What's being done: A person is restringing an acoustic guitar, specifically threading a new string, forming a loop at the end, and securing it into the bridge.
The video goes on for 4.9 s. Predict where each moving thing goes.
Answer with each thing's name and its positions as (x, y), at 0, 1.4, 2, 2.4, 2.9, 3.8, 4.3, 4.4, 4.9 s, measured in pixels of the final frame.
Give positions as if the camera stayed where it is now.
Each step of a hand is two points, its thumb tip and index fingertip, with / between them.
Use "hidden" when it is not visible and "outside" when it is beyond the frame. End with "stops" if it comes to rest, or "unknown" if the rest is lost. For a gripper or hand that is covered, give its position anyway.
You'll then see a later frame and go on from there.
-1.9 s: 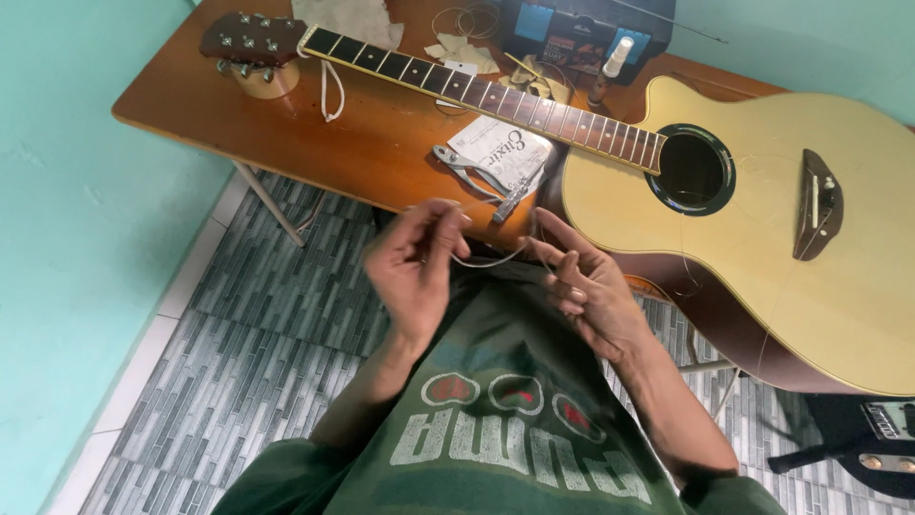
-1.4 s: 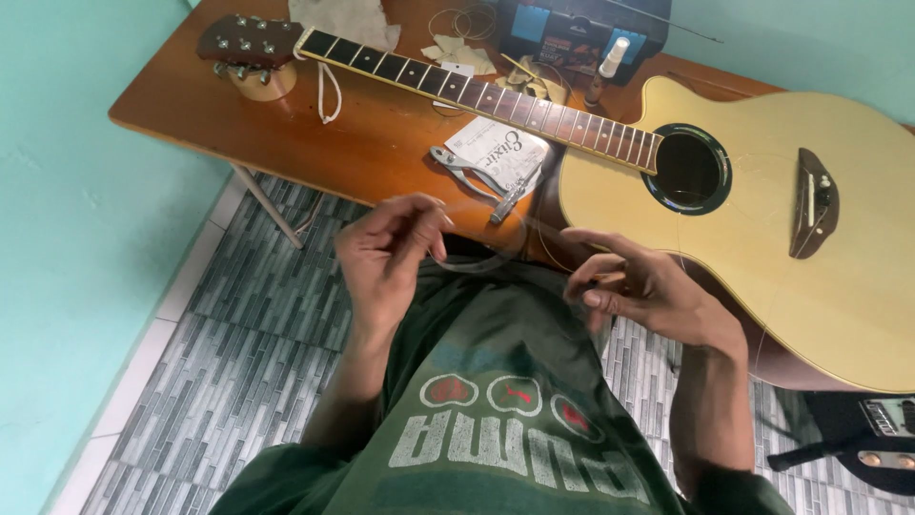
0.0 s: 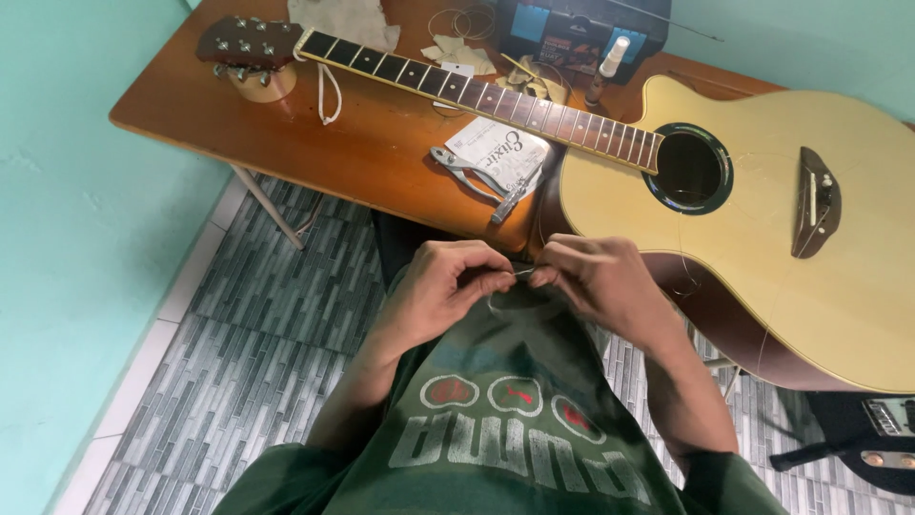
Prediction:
coiled guitar string: (518, 289) (495, 266) (504, 258) (508, 273) (515, 275) (511, 277) (500, 274) (504, 274) (511, 293)
left hand: (512, 270)/(515, 279) (484, 239)/(497, 245) (482, 236)/(494, 243) (497, 255)/(508, 267) (489, 242)/(501, 255) (499, 260)/(505, 264) (489, 249)/(493, 258) (488, 249)/(491, 258) (522, 271)/(526, 272)
right hand: (530, 270)/(548, 278) (537, 269)/(516, 223) (519, 258)/(584, 180) (541, 248)/(530, 208) (650, 234)/(515, 204) (512, 280)/(512, 242) (521, 257)/(509, 235) (523, 279)/(512, 244) (558, 268)/(491, 220)

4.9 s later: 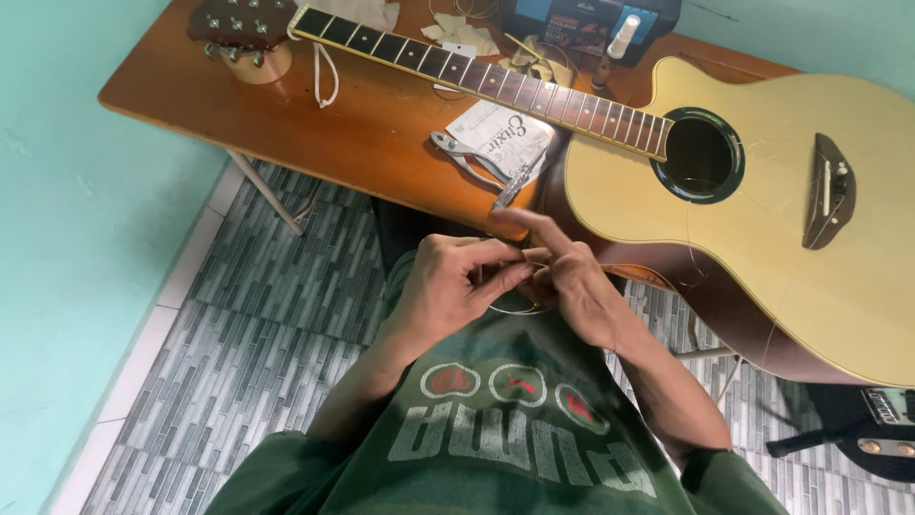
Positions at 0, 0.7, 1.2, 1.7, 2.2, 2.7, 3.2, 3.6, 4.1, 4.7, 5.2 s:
coiled guitar string: (515, 285) (511, 267) (507, 253) (506, 239) (512, 277) (521, 270) (512, 295) (506, 283) (511, 268) (515, 286) (519, 287)
left hand: (526, 262)/(530, 263) (492, 233)/(500, 256) (459, 208)/(481, 228) (458, 216)/(476, 213) (511, 235)/(511, 261) (510, 237)/(516, 252) (520, 241)/(520, 253) (495, 232)/(489, 251) (484, 219)/(487, 229) (506, 230)/(504, 251) (518, 241)/(516, 250)
right hand: (565, 261)/(494, 209) (556, 250)/(549, 191) (529, 255)/(571, 192) (546, 237)/(627, 184) (541, 231)/(498, 220) (601, 203)/(530, 219) (520, 248)/(510, 199) (525, 253)/(533, 222) (557, 236)/(571, 277) (524, 248)/(505, 239) (553, 224)/(537, 253)

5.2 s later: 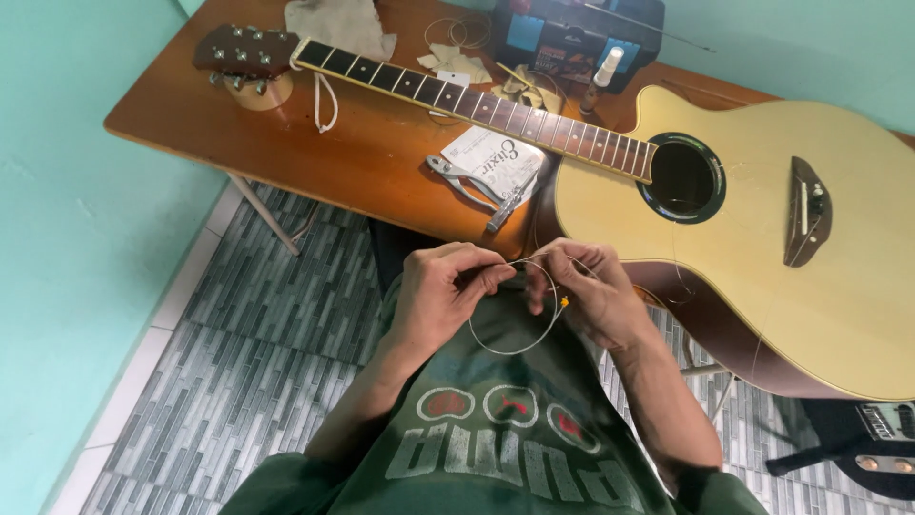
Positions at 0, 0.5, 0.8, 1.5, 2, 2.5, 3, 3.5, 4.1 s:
coiled guitar string: (513, 306) (519, 312) (512, 319) (516, 294) (516, 293) (522, 293) (525, 309) (530, 284) (516, 306)
left hand: (511, 262)/(510, 271) (517, 271)/(524, 272) (519, 285)/(522, 289) (498, 252)/(506, 245) (500, 254)/(514, 256) (508, 261)/(519, 272) (516, 267)/(519, 269) (497, 255)/(504, 256) (503, 261)/(504, 270)
right hand: (545, 245)/(530, 274) (531, 257)/(527, 270) (523, 277)/(523, 280) (527, 269)/(514, 265) (543, 257)/(520, 257) (558, 238)/(529, 300) (514, 282)/(519, 276) (557, 253)/(525, 249) (531, 279)/(529, 270)

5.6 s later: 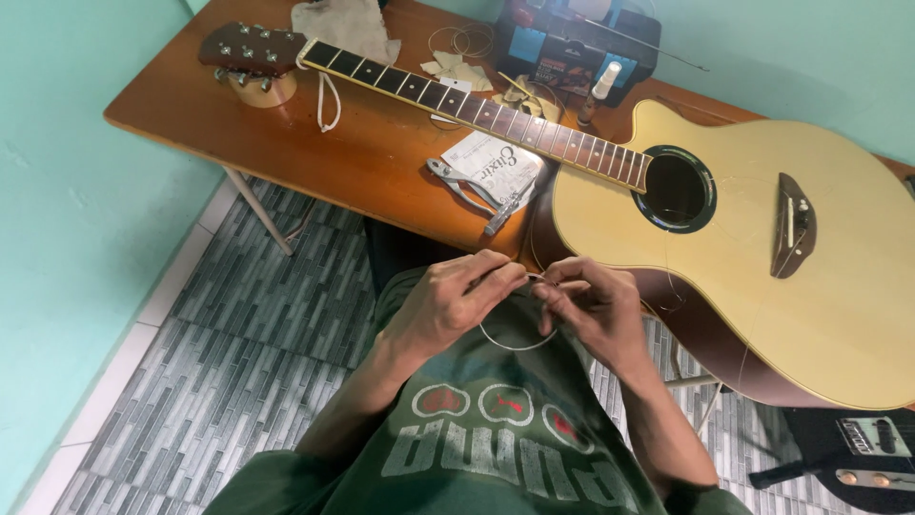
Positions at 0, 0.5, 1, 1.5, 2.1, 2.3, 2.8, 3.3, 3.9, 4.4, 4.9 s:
coiled guitar string: (519, 313) (506, 316) (518, 300) (515, 307) (506, 313) (524, 306) (534, 329) (533, 331) (519, 333) (530, 340) (535, 330)
left hand: (522, 277)/(528, 271) (521, 272)/(527, 272) (519, 260)/(520, 258) (516, 267)/(522, 270) (513, 266)/(517, 263) (523, 278)/(533, 277) (520, 304)/(531, 323) (518, 300)/(531, 315) (518, 295)/(522, 322) (519, 302)/(525, 321) (523, 307)/(525, 332)
right hand: (538, 290)/(540, 285) (541, 260)/(532, 308) (538, 278)/(578, 236) (543, 277)/(528, 272) (537, 290)/(531, 284) (529, 286)/(529, 268) (538, 283)/(529, 297) (531, 284)/(530, 294) (521, 277)/(529, 289) (536, 296)/(532, 293) (547, 308)/(531, 298)

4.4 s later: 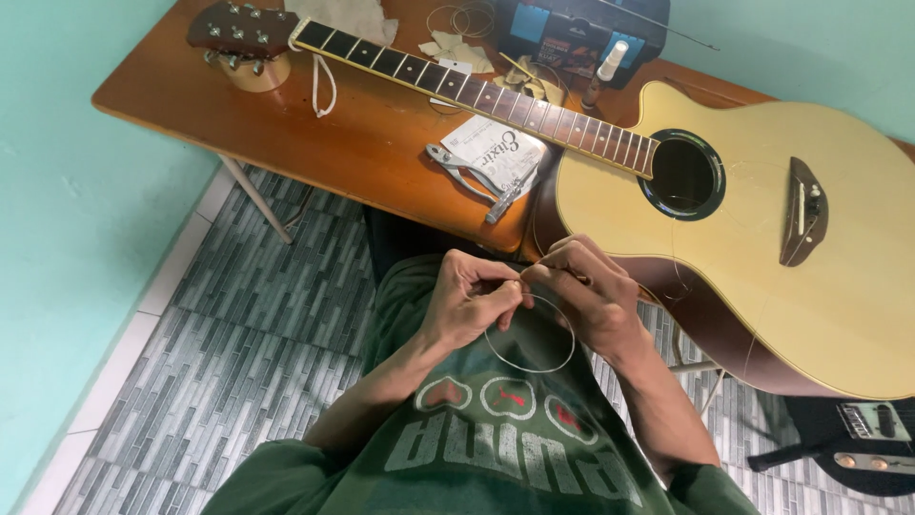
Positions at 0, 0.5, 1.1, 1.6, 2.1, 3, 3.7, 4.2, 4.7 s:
coiled guitar string: (530, 330) (536, 320) (523, 326) (532, 317) (527, 314) (518, 293) (541, 277) (537, 267) (529, 258)
left hand: (519, 291)/(525, 311) (523, 296)/(525, 322) (525, 285)/(517, 314) (525, 292)/(516, 323) (525, 284)/(526, 307) (516, 264)/(529, 266) (507, 245)/(530, 225) (519, 255)/(528, 240) (510, 246)/(517, 231)
right hand: (537, 285)/(532, 281) (548, 298)/(532, 287) (548, 281)/(533, 280) (544, 289)/(534, 289) (539, 280)/(533, 283) (556, 245)/(540, 263) (576, 232)/(558, 241) (541, 257)/(570, 207) (569, 247)/(574, 226)

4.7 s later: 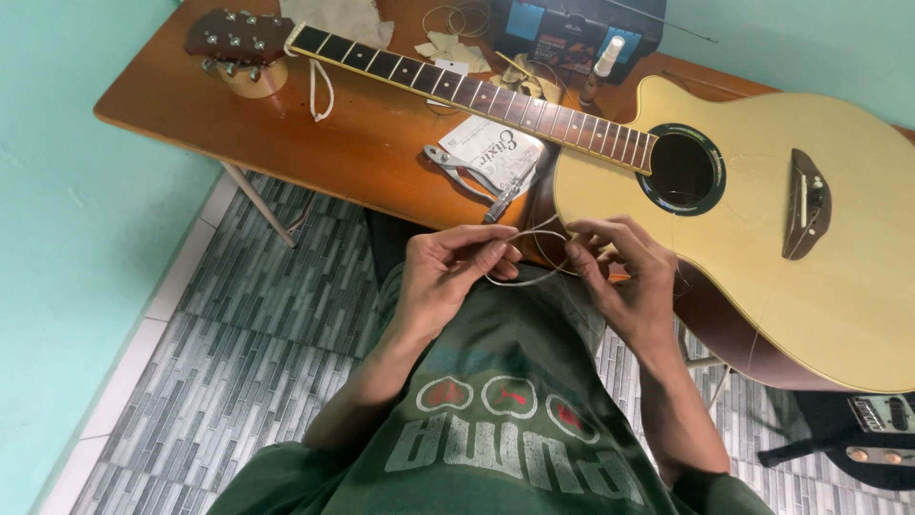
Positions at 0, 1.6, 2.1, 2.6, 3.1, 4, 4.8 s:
coiled guitar string: (526, 257) hidden (777, 38) (755, 50) (727, 65) stops
left hand: (507, 246)/(514, 230) (412, 101)/(418, 90) (424, 123)/(435, 109) (422, 123)/(435, 111) (548, 209)/(554, 207) (501, 246)/(519, 247) (497, 246)/(513, 249)

